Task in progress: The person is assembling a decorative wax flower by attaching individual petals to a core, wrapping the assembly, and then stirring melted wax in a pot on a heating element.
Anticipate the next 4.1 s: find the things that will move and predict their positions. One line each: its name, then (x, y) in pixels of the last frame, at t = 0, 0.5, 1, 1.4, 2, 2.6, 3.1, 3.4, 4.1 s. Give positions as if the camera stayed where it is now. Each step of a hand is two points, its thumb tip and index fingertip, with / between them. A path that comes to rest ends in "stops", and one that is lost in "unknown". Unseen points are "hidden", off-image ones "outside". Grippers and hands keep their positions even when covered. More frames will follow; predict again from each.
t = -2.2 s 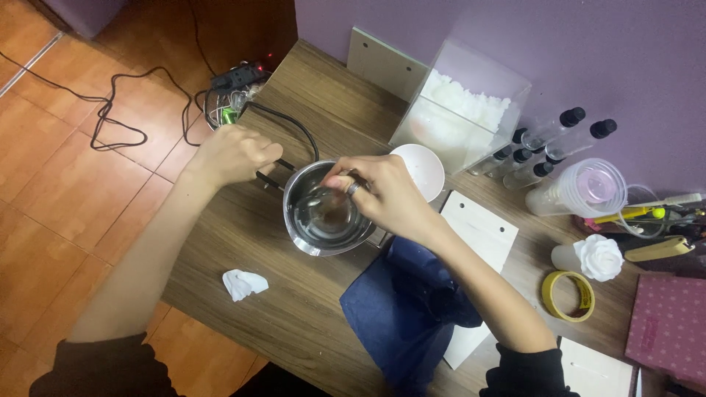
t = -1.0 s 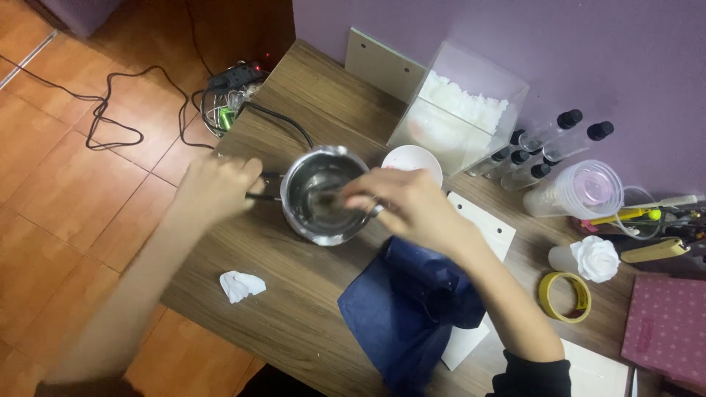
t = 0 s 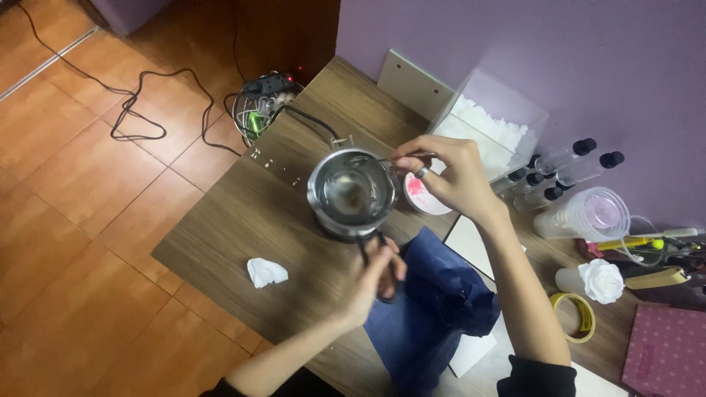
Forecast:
metal spoon: (386, 161) (376, 196) (389, 180) (390, 179) (391, 190) (388, 204) (384, 184) (385, 190) (382, 196)
left hand: (389, 248)/(399, 250) (423, 239)/(424, 253) (416, 238)/(418, 259) (410, 234)/(414, 258) stops
right hand: (394, 158)/(392, 157) (379, 204)/(379, 196) (398, 187)/(399, 190) (402, 188)/(400, 188) (400, 199)/(398, 198) (399, 212)/(398, 212) (394, 192)/(391, 194) (394, 197)/(395, 200) (385, 201)/(380, 199)

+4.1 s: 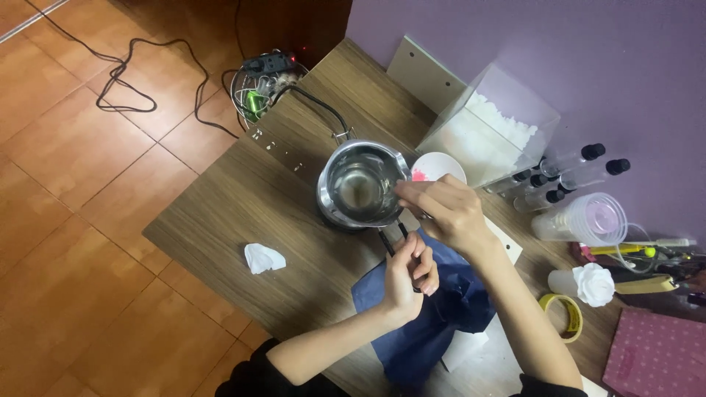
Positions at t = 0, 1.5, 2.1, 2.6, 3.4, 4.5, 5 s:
metal spoon: (397, 193) (394, 169) (370, 173) (385, 196) (394, 195) (402, 165) (408, 177)
left hand: (410, 232)/(414, 254) (418, 237)/(418, 263) (421, 241)/(417, 263) (415, 236)/(417, 259) (416, 236)/(418, 260) (400, 237)/(400, 260) (394, 241)/(394, 263)
right hand: (400, 198)/(394, 195) (391, 153)/(394, 155) (396, 192)/(370, 170) (391, 191)/(379, 191) (400, 200)/(392, 192) (423, 169)/(412, 169) (433, 183)/(422, 179)

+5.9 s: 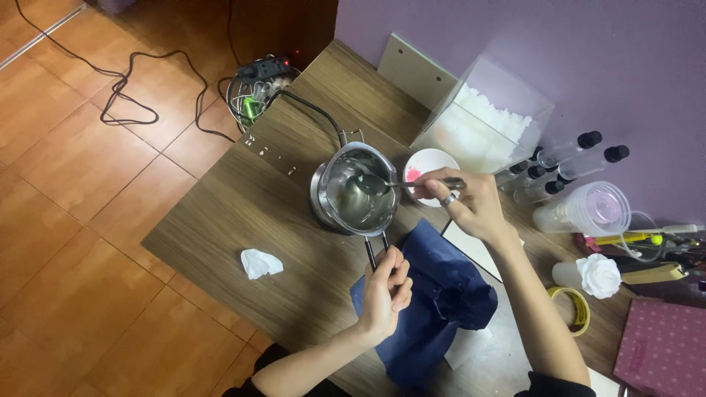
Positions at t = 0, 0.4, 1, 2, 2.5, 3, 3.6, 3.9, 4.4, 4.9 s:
metal spoon: (406, 184) (405, 197) (405, 201) (398, 207) (392, 216) (397, 211) (411, 186) (397, 173) (392, 192) (389, 181)
left hand: (394, 246)/(394, 273) (396, 247)/(397, 272) (395, 245)/(396, 273) (398, 249)/(395, 275) (399, 249)/(396, 275) (400, 250)/(398, 273) (395, 246)/(393, 273) (391, 245)/(390, 270) (390, 248)/(387, 272) (377, 251)/(374, 275)
right hand: (429, 182)/(418, 184) (425, 198)/(415, 198) (424, 209)/(413, 206) (405, 217)/(404, 212) (396, 230)/(400, 227) (402, 220)/(399, 214) (430, 167)/(418, 182) (420, 163)/(410, 171) (409, 175)/(400, 186) (446, 208)/(432, 203)

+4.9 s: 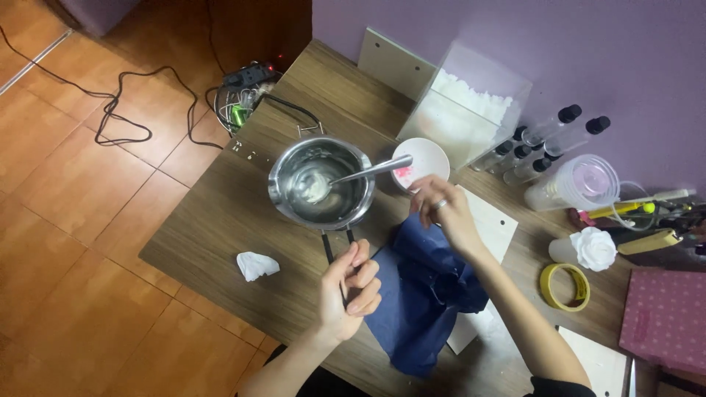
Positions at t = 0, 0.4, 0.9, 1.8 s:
steel melting pot with black handle: (321, 184) (346, 189) (331, 184) (328, 180)
metal spoon: (362, 174) (385, 185) (373, 195) (375, 171)
left hand: (356, 244)/(355, 267) (368, 256)/(366, 275) (347, 252)/(351, 268) (347, 249)/(351, 259)
right hand: (424, 196)/(410, 193) (411, 179)/(396, 180) (396, 191)/(386, 192) (400, 174)/(389, 172)

